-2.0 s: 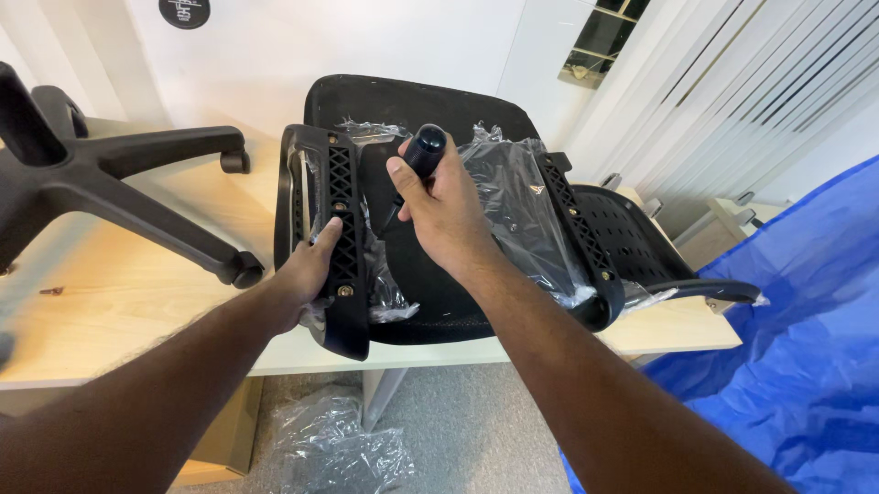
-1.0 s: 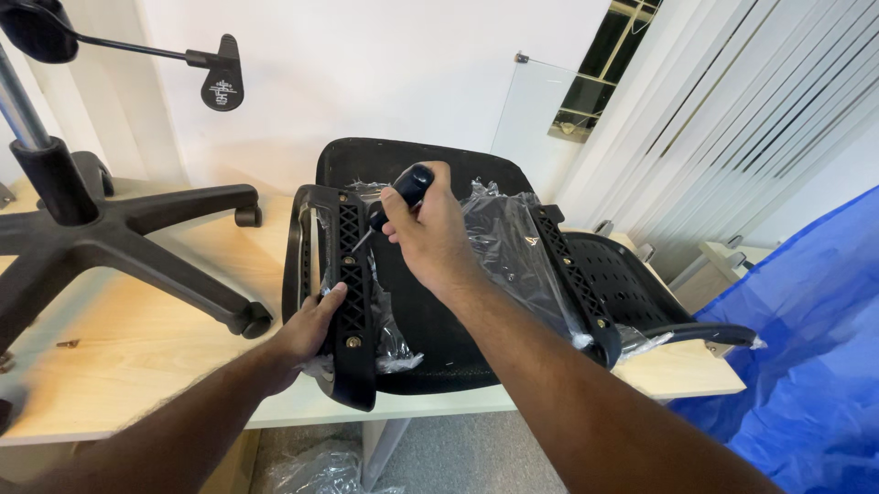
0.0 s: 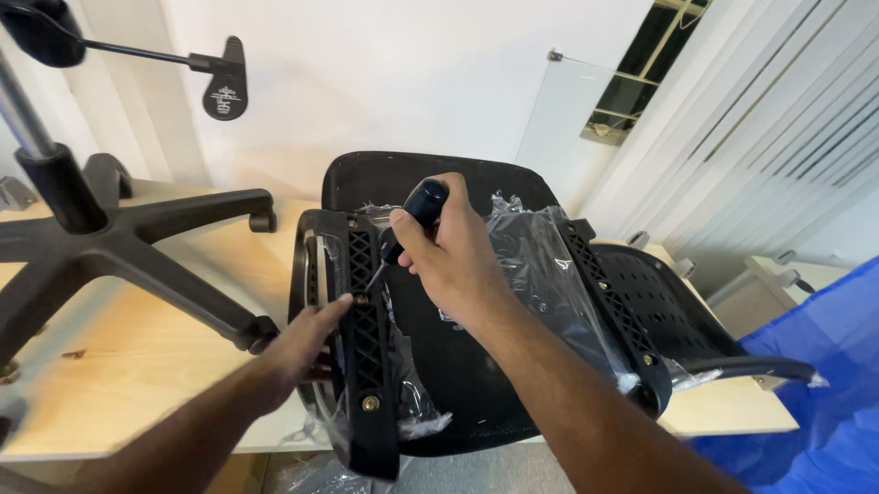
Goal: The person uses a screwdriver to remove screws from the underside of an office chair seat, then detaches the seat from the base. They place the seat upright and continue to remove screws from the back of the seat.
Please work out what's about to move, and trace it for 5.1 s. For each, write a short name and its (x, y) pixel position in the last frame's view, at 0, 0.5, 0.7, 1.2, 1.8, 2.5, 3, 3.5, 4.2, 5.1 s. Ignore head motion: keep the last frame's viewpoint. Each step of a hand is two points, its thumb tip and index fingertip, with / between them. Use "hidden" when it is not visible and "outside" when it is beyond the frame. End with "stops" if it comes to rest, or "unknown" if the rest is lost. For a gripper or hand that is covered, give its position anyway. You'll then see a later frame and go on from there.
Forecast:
black-handled screwdriver: (409, 224) (419, 250) (433, 248) (421, 243) (410, 226) (407, 230) (413, 227) (388, 228) (369, 205) (362, 231)
left hand: (343, 295)/(343, 319) (366, 262)/(371, 288) (365, 264)/(368, 289) (365, 260)/(369, 288) (369, 261)/(368, 286) (367, 265)/(367, 295) stops
right hand: (394, 213)/(415, 204) (409, 239)/(438, 230) (428, 237)/(451, 232) (418, 231)/(441, 223) (401, 216)/(427, 214) (390, 218)/(430, 207) (403, 212)/(442, 204) (390, 189)/(406, 205) (398, 157)/(362, 179) (403, 137)/(392, 196)

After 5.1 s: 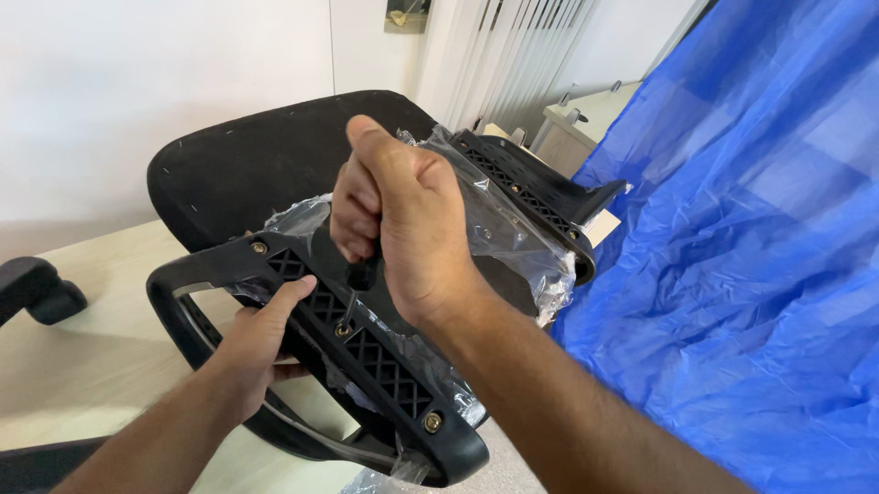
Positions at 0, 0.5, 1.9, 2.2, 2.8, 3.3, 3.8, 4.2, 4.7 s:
black-handled screwdriver: (363, 263) (345, 247) (360, 233) (369, 225) (363, 246) (364, 246) (365, 241) (367, 234) (372, 236)
right hand: (363, 125)/(379, 206) (353, 162)/(316, 201) (362, 163)/(359, 165) (394, 151)/(354, 153) (342, 215)/(349, 177) (352, 217)/(367, 176) (357, 215)/(371, 172) (370, 200)/(369, 159) (379, 197)/(379, 165)

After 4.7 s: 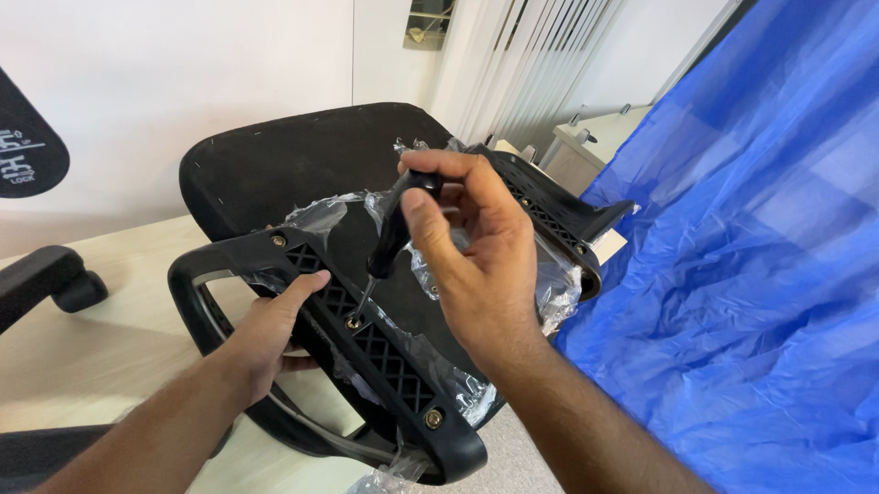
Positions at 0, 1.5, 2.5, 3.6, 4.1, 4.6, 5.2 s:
right hand: (403, 196)/(404, 165) (394, 213)/(411, 176) (409, 201)/(413, 168) (397, 201)/(407, 171) (408, 201)/(412, 175) (426, 197)/(426, 166) (391, 216)/(404, 179)

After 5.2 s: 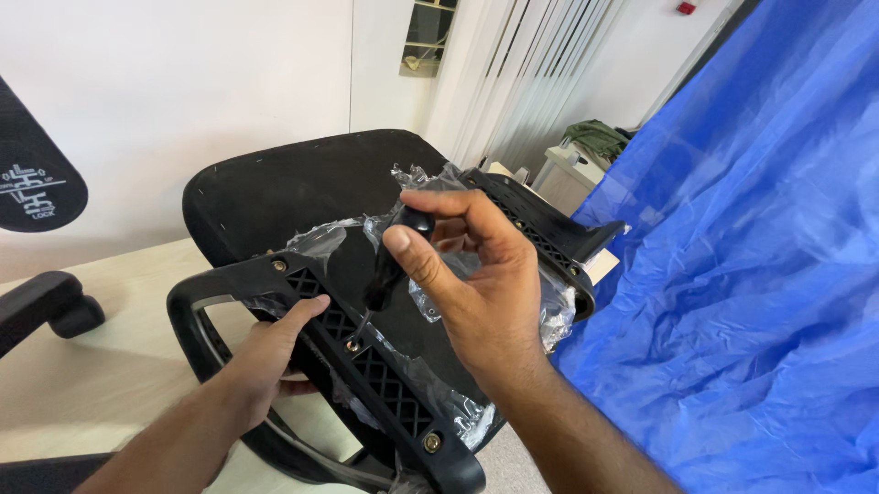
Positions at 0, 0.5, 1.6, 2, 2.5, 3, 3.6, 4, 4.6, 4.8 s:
black-handled screwdriver: (389, 266) (383, 267) (399, 255) (399, 254) (376, 258) (376, 261) (381, 263) (381, 257) (368, 261) (377, 254)
brass screw: (353, 346) (349, 344) (396, 324) (407, 323) (374, 336) (364, 345) (365, 352) (362, 349) (359, 342) (376, 339)
left hand: (323, 300)/(333, 336) (322, 300)/(332, 336) (309, 296)/(304, 331) (307, 290)/(319, 323) (307, 295)/(319, 329) (304, 294)/(312, 332) (305, 294)/(313, 330) (305, 293)/(312, 329) (304, 291)/(314, 329) (302, 289)/(307, 322)
right hand: (393, 242)/(405, 206) (386, 237)/(398, 207) (385, 233)/(390, 202) (383, 239)/(381, 207) (365, 232)/(369, 206) (373, 224)/(370, 193) (381, 226)/(373, 195) (385, 223)/(377, 195) (352, 228)/(360, 203) (380, 223)/(370, 192)

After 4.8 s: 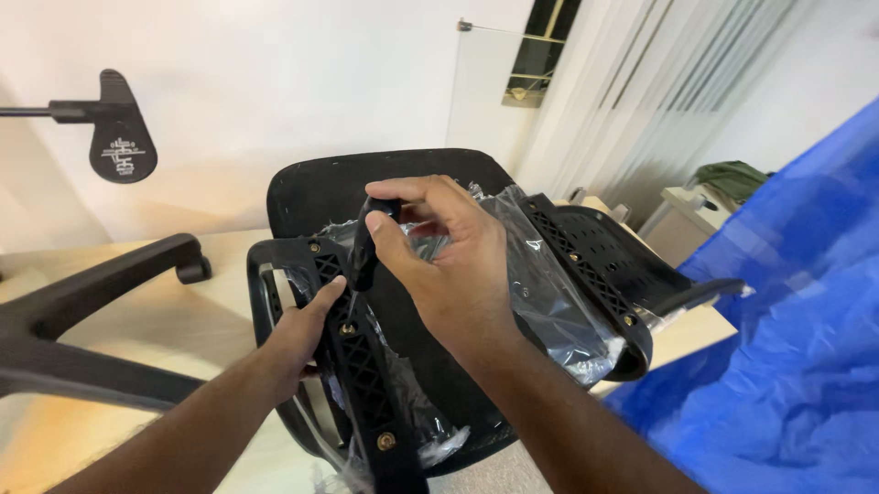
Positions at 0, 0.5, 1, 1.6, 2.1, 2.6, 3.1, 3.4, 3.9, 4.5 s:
black-handled screwdriver: (365, 250) (387, 246) (383, 257) (391, 256) (398, 252) (392, 251) (393, 253) (394, 252) (386, 253) (386, 252)
brass screw: (346, 329) (393, 323) (392, 326) (399, 322) (404, 319) (401, 320) (400, 322) (404, 322) (398, 324) (396, 326)
left hand: (337, 280)/(342, 312) (330, 294)/(356, 324) stops

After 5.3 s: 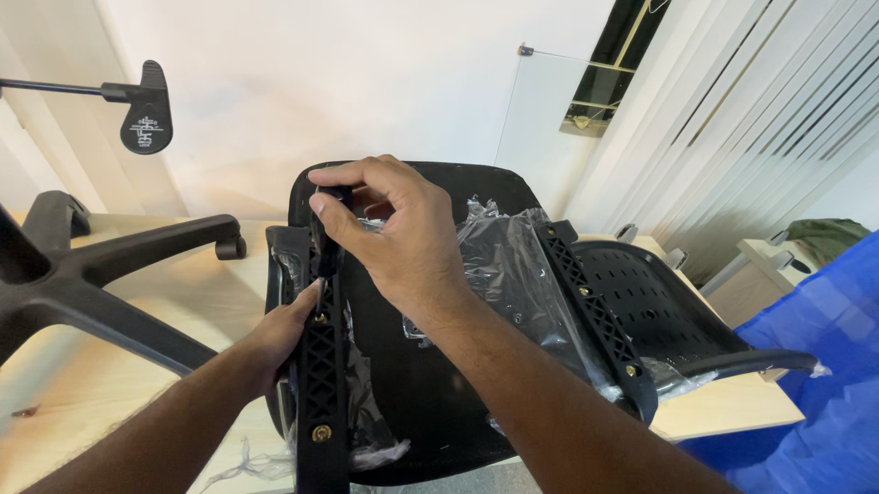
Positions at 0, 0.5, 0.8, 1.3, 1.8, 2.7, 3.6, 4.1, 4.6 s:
black-handled screwdriver: (327, 239) (328, 241) (333, 243) (334, 249) (340, 241) (300, 240) (267, 233) (271, 236) (280, 251)
brass screw: (320, 318) (323, 319) (328, 320) (332, 325) (334, 315) (294, 315) (243, 316) (256, 319) (255, 328)
right hand: (313, 209)/(314, 186) (310, 209)/(311, 186) (315, 211)/(315, 190) (316, 222)/(315, 199) (317, 213)/(321, 191) (285, 216)/(286, 183) (262, 195)/(269, 169) (260, 201)/(261, 173) (264, 214)/(279, 191)

